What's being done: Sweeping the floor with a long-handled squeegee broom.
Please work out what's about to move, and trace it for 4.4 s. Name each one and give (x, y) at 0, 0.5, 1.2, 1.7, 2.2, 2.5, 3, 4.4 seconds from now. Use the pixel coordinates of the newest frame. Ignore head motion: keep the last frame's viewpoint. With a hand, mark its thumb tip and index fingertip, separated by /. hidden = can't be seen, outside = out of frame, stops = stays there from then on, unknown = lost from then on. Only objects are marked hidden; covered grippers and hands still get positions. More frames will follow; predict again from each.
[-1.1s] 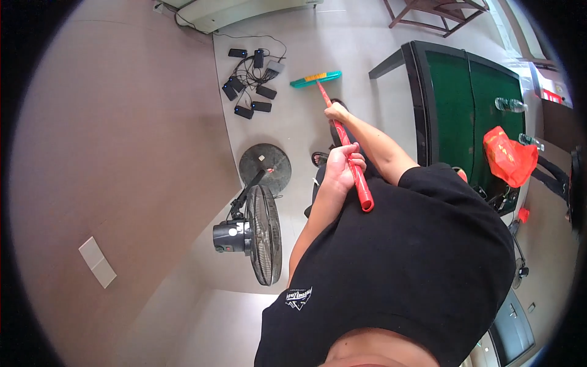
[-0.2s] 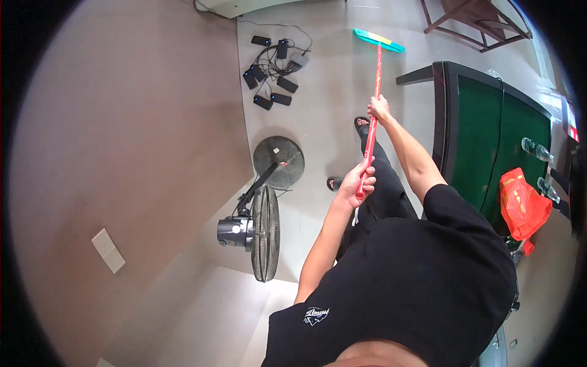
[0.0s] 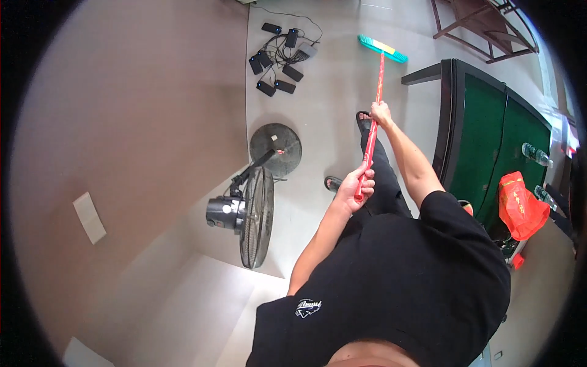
green broom with long red handle: (377, 116) (341, 194) (351, 152) (333, 190) (317, 251) (333, 244) (336, 231) (359, 260)
left hand: (364, 161)/(374, 162) (328, 239)/(335, 243) (328, 214)/(340, 210) (313, 242)/(322, 243) (307, 289)/(311, 293) (322, 282)/(329, 283) (324, 273)/(332, 274) (347, 291)/(353, 293)
right hand: (375, 102)/(376, 105) (344, 175)/(347, 178) (349, 145)/(352, 140) (333, 175)/(343, 160) (317, 224)/(320, 221) (330, 219)/(333, 215) (333, 222)/(340, 209) (358, 245)/(363, 238)

